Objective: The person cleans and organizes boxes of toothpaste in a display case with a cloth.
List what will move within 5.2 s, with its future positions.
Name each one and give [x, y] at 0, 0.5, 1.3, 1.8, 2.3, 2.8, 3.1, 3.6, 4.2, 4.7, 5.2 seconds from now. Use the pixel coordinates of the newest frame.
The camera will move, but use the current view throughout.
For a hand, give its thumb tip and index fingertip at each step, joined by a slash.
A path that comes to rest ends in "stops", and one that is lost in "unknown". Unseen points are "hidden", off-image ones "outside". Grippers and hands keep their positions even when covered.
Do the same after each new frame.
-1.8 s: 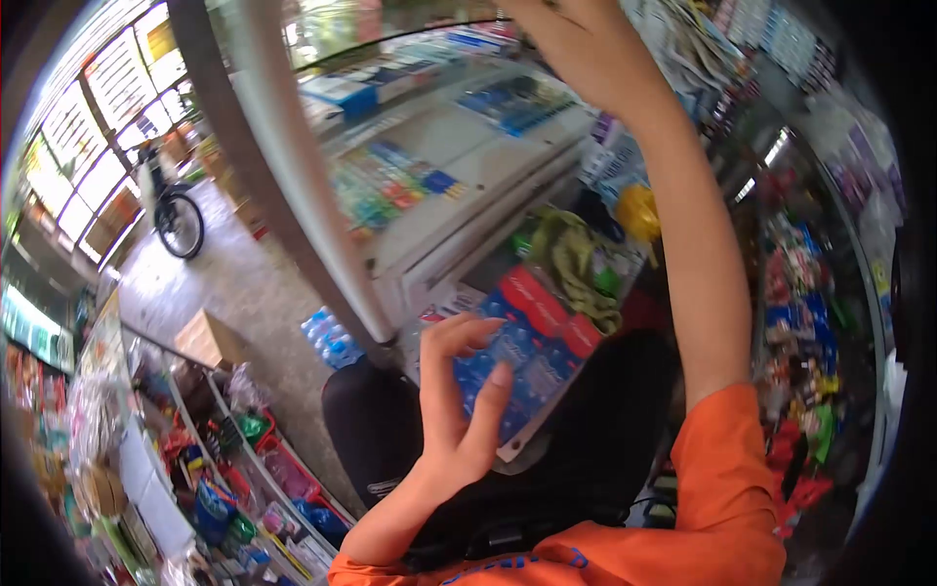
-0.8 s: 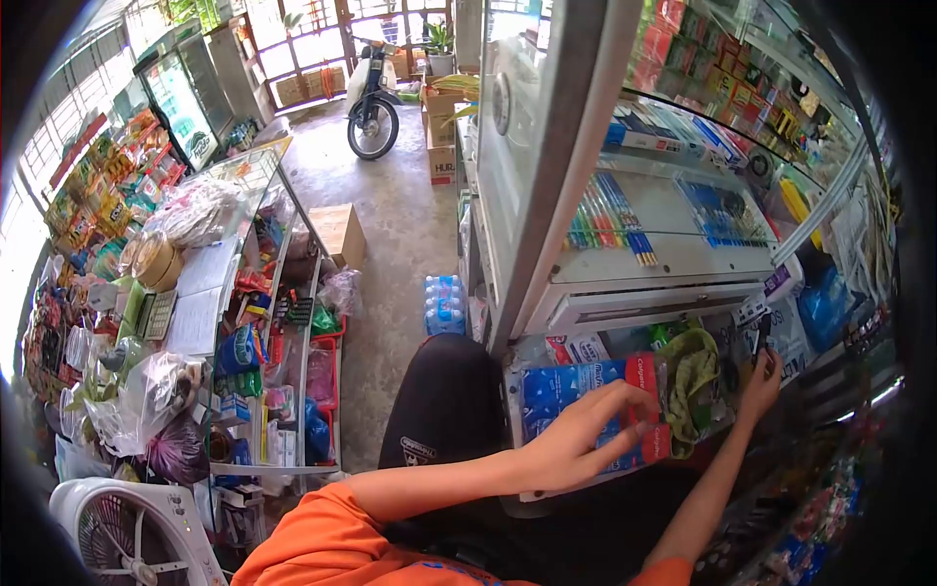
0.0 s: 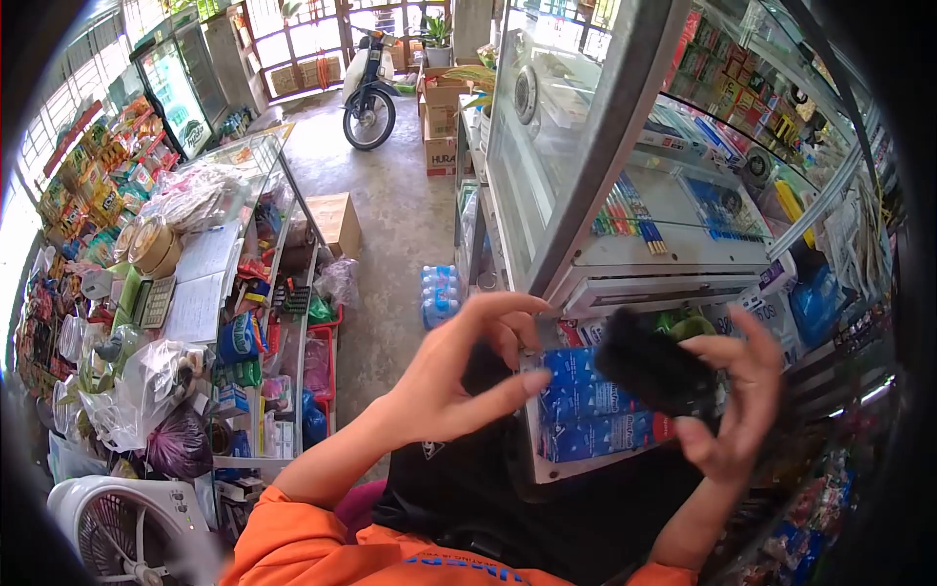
small black case: [656, 366] [595, 405] [735, 337] hidden hidden hidden hidden hidden hidden hidden hidden
clear plastic wrap: [589, 407] [589, 407] [589, 407] [608, 394] [601, 392] [600, 394] [598, 395] [600, 404] [590, 459] [612, 462] [650, 454]
left hand: [533, 376]/[534, 303] [554, 426]/[564, 357] [568, 396]/[581, 367] [591, 454]/[615, 394] [584, 467]/[617, 422] [578, 460]/[578, 410] [576, 462]/[576, 413] [564, 466]/[580, 410] [556, 465]/[563, 417] [582, 465]/[592, 415] [588, 457]/[606, 406]
right hand: [684, 429]/[740, 306] [615, 441]/[644, 361] [740, 345]/[757, 343] [676, 424]/[695, 374] [636, 454]/[652, 414] [634, 453]/[653, 425] [634, 454]/[647, 432] [592, 463]/[599, 444] [600, 476]/[605, 478] [620, 473]/[626, 473] [668, 456]/[672, 454]

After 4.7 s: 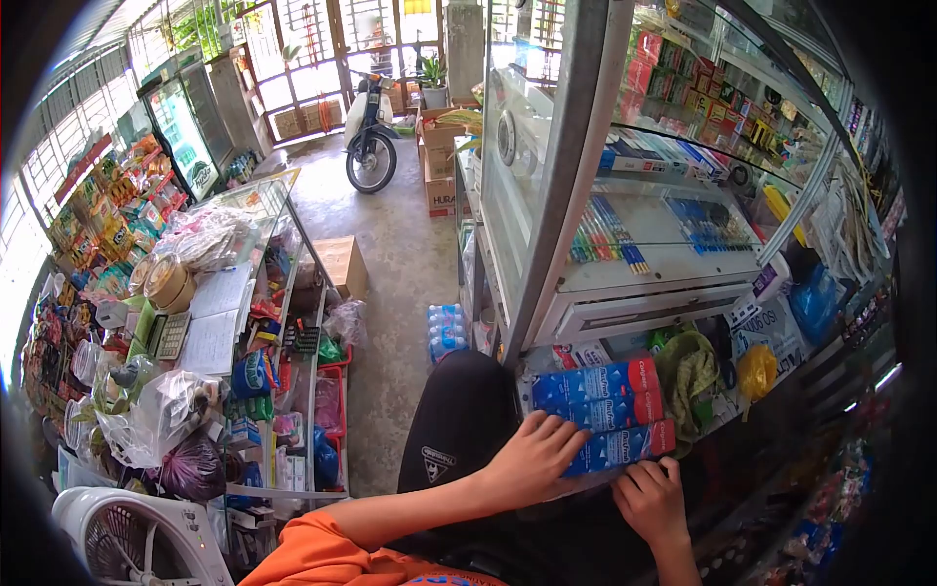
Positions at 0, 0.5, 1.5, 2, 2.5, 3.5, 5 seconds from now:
blue and red Colgate toothpaste box: [612, 447] [612, 443] [613, 351] [663, 330] [654, 391] hidden [664, 321]
green cleaning cloth: [685, 375] [685, 375] [685, 375] [699, 370] [710, 312] [658, 332] [666, 350]
clear plastic wrap: [612, 476] [651, 467] [634, 477] [634, 477] [634, 477] hidden hidden
left hand: [579, 478]/[585, 430] [585, 471]/[599, 421] [612, 353]/[619, 357] [653, 310]/[670, 326] [655, 357]/[664, 360] [648, 382]/[660, 349] [643, 335]/[654, 317]
right hand: [619, 485]/[625, 485] [668, 467]/[673, 465] [646, 427]/[664, 391] [712, 364]/[725, 345] [671, 336]/[690, 287] [601, 432]/[644, 388] [617, 417]/[661, 389]

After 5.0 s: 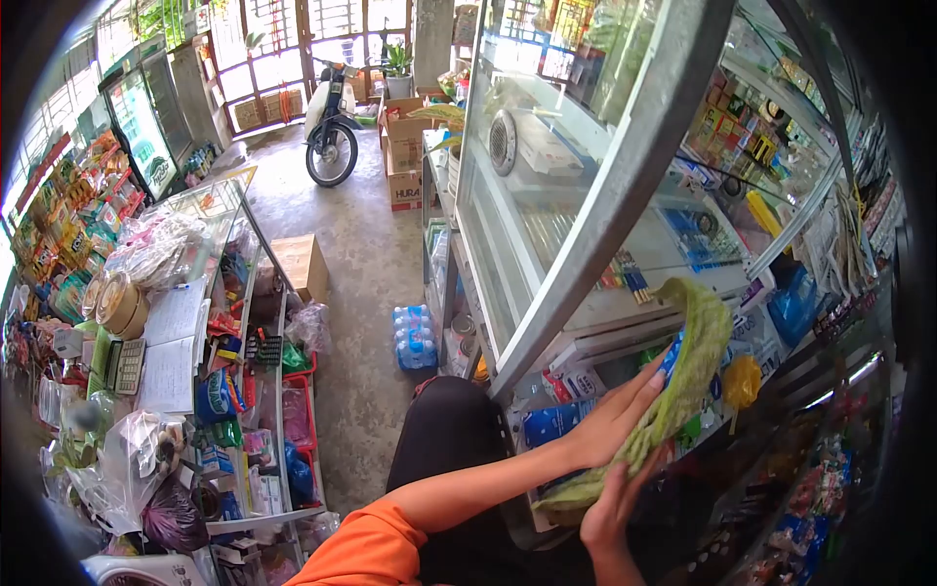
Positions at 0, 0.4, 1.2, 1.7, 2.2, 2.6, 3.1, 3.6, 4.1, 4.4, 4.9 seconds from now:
blue and red Colgate toothpaste box: [674, 359] [670, 422] [677, 360] [677, 420] [674, 384] [672, 358] [678, 376] [676, 370] [660, 346] [650, 349] [686, 393]
green cleaning cloth: [674, 388] [707, 383] [685, 390] [727, 376] [696, 422] [638, 450] [675, 416] [648, 436] [614, 453] [591, 478] [698, 405]
left hand: [656, 379]/[661, 352] [672, 410]/[682, 374] [656, 389]/[665, 360] [682, 444]/[677, 400] [677, 413]/[664, 375] [663, 384]/[649, 317] [669, 403]/[674, 345] [660, 393]/[665, 335] [644, 374]/[635, 311] [641, 369]/[629, 304] [674, 421]/[683, 362]
right hand: [625, 461]/[665, 426] [736, 383]/[758, 346] [674, 419]/[709, 380] [769, 357]/[782, 319] [733, 390]/[728, 350] [668, 438]/[689, 387] [713, 394]/[742, 347] [688, 415]/[724, 365] [626, 445]/[658, 412] [607, 479]/[630, 449] [752, 376]/[760, 332]

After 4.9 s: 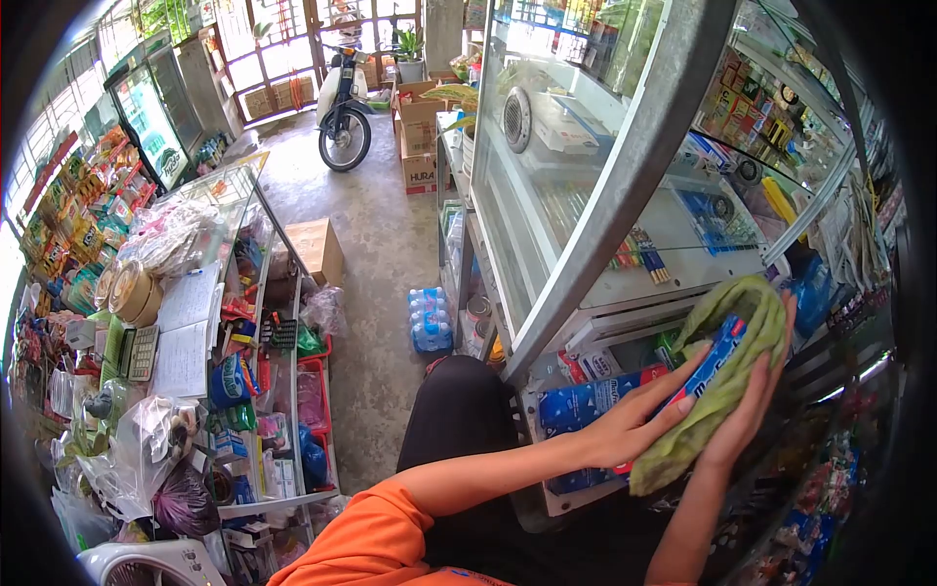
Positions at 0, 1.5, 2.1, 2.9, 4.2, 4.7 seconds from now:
blue and red Colgate toothpaste box: [703, 375] [672, 343] [685, 355] [668, 351] [753, 415] [691, 395]
green cleaning cloth: [714, 388] [638, 445] [656, 431] [601, 473] [710, 464] [631, 473]
left hand: [690, 403]/[700, 343] [670, 378]/[657, 294] [676, 393]/[677, 310] [668, 363]/[656, 282] [747, 438]/[752, 376] [722, 398]/[718, 351]
right hand: [769, 360]/[777, 316] [687, 414]/[698, 385] [715, 388]/[708, 347] [694, 402]/[690, 363] [699, 475]/[758, 451] [654, 487]/[690, 447]

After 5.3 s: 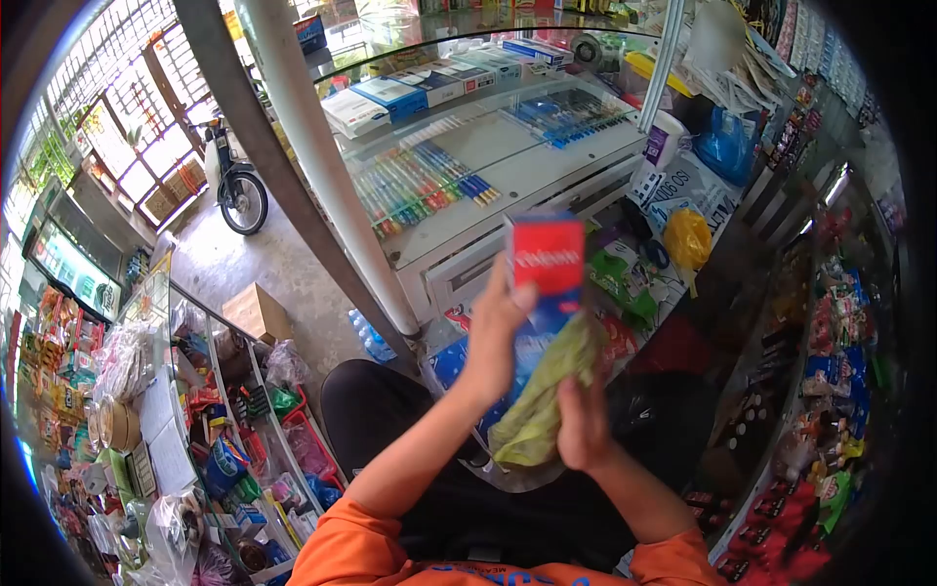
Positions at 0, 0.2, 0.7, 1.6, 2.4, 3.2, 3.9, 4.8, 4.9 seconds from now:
blue and red Colgate toothpaste box: [542, 300] [568, 324] [551, 326] [507, 193] [383, 19] [354, 10] [405, 8] [327, 24] [332, 32]
green cleaning cloth: [548, 393] [604, 336] [608, 318] [564, 374] stops
left hand: [521, 285]/[535, 255] [573, 355]/[569, 304] [561, 346]/[549, 299] [533, 179]/[422, 122] [500, 203]/[462, 140] [462, 238]/[471, 183] [440, 234]/[454, 178] [356, 302]/[374, 250] [355, 303]/[374, 254]
right hand: [558, 381]/[569, 308] [611, 319]/[595, 260] [631, 272]/[601, 255] [578, 319]/[610, 220] outside [347, 20]/[373, 4] outside outside outside

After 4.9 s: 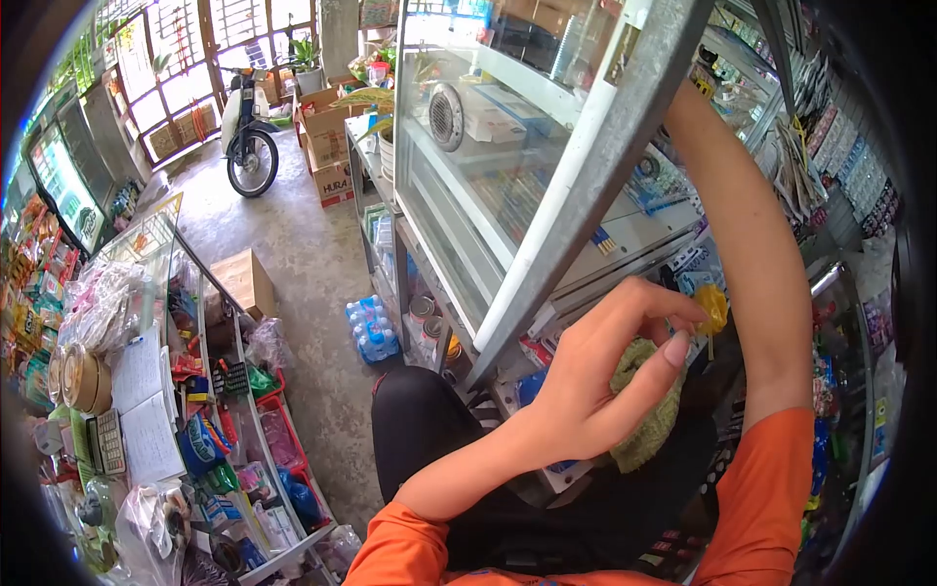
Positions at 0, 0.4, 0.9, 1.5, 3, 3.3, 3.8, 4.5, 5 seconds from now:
blue and red Colgate toothpaste box: [515, 29] [530, 43] [526, 32] [530, 26] [765, 138] [786, 290] [721, 241] [730, 218] [582, 45]
left hand: [673, 346]/[690, 311] [686, 346]/[701, 314] [691, 348]/[706, 314] [691, 350]/[705, 320] [668, 345]/[683, 311] [728, 386]/[711, 298] [732, 332]/[722, 279] [735, 338]/[723, 268] [714, 336]/[703, 251]
right hand: [612, 8]/[591, 26] [659, 36]/[635, 46] [657, 25]/[637, 30] [667, 14]/[650, 16] [851, 177]/[844, 155] [850, 171]/[833, 135] [791, 351]/[801, 258] [767, 363]/[793, 297] [717, 96]/[685, 65]

